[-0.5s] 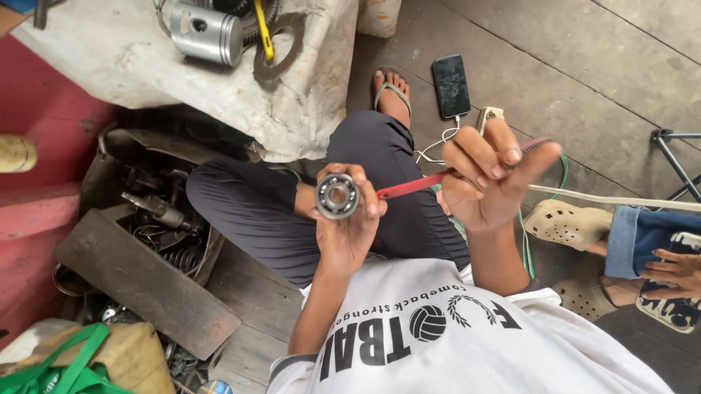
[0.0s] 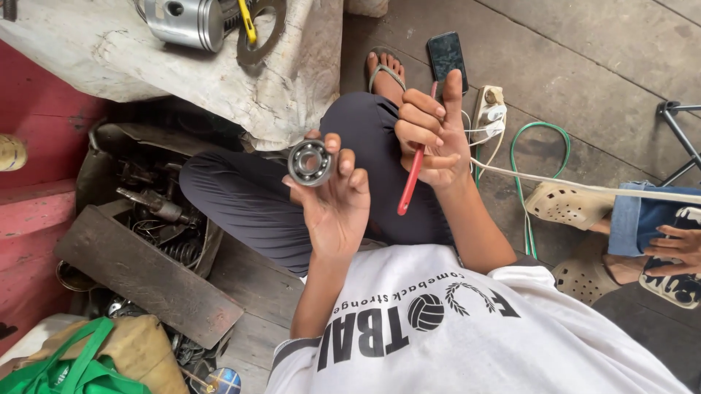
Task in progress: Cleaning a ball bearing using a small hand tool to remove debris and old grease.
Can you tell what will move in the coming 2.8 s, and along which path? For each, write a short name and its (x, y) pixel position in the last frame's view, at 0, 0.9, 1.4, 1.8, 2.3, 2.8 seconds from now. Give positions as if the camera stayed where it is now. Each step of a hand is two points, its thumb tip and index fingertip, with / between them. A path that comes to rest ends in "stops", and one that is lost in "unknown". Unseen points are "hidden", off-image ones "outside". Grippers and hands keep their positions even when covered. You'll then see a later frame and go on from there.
steel ball bearing: (310, 163) (317, 159) (314, 157) (317, 155) (321, 154) (347, 166)
red-handled wire brush: (421, 151) (420, 138) (413, 131) (425, 136) (422, 142) (436, 124)
left hand: (283, 180)/(311, 133) (291, 174)/(322, 132) (288, 169)/(323, 130) (290, 169)/(323, 127) (296, 169)/(326, 125) (353, 187)/(321, 145)
right hand: (455, 71)/(444, 109) (430, 75)/(427, 98) (430, 73)/(423, 89) (437, 71)/(435, 88) (464, 82)/(447, 122) (450, 109)/(419, 104)

